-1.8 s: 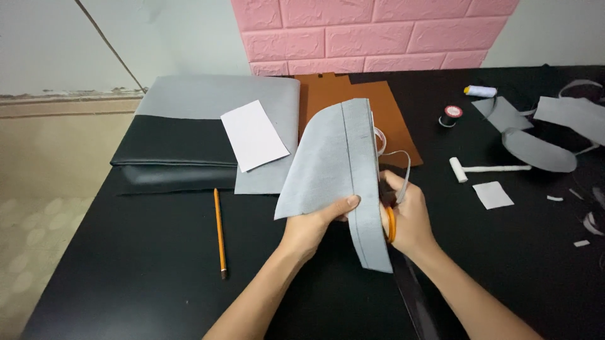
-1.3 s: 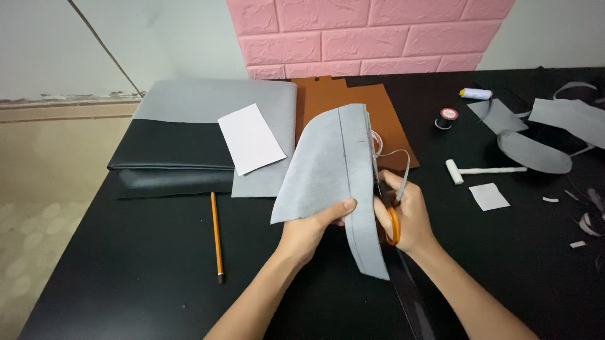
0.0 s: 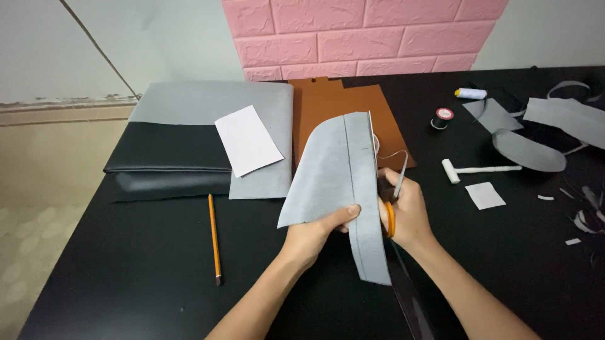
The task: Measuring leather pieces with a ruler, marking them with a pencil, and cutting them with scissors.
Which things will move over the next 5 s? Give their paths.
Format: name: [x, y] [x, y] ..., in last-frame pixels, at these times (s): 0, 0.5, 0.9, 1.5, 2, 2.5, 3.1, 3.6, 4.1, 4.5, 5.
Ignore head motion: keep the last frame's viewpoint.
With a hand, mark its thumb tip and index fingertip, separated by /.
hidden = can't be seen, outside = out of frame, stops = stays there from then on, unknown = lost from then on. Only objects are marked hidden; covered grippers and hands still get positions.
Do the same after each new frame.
gray leather piece with marked line: [339, 182] [339, 182] [343, 186] [340, 183] [334, 179] [351, 232] [353, 159] [336, 172] [343, 168] [292, 150] [273, 145]
orange-handled scissors: [380, 183] [380, 183] [383, 179] [472, 137] [534, 153] [406, 171] [424, 176] [407, 173] [422, 172] [367, 196] [345, 211]
thin gray leather trimming: [406, 159] [407, 157] [409, 156] hidden hidden [541, 205] stops
left hand: [370, 199]/[354, 206] [371, 199]/[355, 207] [374, 202]/[359, 211] [359, 206]/[346, 200] [348, 205]/[334, 181] [336, 266]/[344, 205] [352, 204]/[326, 157] [320, 181]/[320, 188] [312, 173]/[309, 162] [305, 170]/[282, 138] [277, 161]/[242, 141]
right hand: [354, 187]/[358, 188] [352, 190]/[359, 187] [353, 190]/[361, 183] [442, 154]/[454, 149] [596, 160]/[513, 115] [383, 191]/[371, 165] [366, 172]/[393, 149] [356, 189]/[371, 160] [366, 181]/[383, 154] [350, 220]/[355, 183] [332, 238]/[337, 233]

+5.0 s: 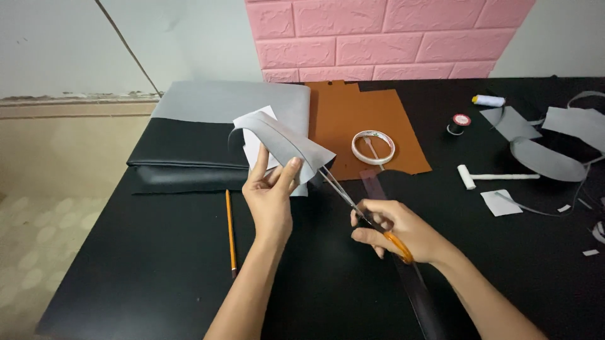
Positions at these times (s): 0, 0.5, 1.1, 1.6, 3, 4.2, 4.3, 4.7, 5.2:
gray leather piece with marked line: [292, 144] [317, 162] [316, 160] [315, 160] [317, 159] [310, 168] [303, 162] [309, 166] [310, 167]
left hand: [297, 160]/[263, 139] [326, 176]/[289, 146] [327, 177]/[292, 147] [327, 178]/[290, 146] [326, 177]/[290, 147] [292, 154]/[282, 141] [289, 156]/[280, 140] [298, 161]/[289, 142] [301, 162]/[293, 144]
right hand: [348, 237]/[352, 233] [344, 226]/[341, 215] [347, 227]/[340, 217] [344, 227]/[344, 219] [343, 227]/[351, 224] [342, 238]/[351, 233] [341, 239]/[350, 234] stops

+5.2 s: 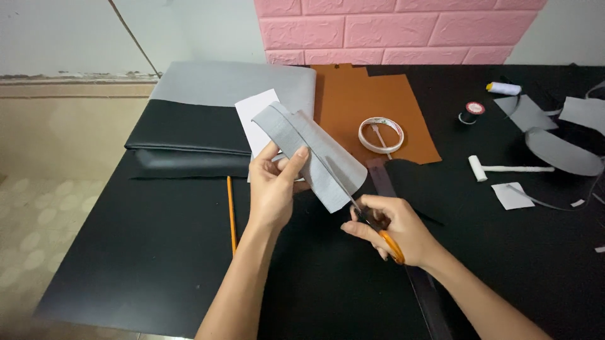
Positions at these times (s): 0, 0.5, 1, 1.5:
left hand: [306, 149]/[298, 130] [302, 150]/[293, 132] [302, 149]/[292, 131] [321, 154]/[311, 138]

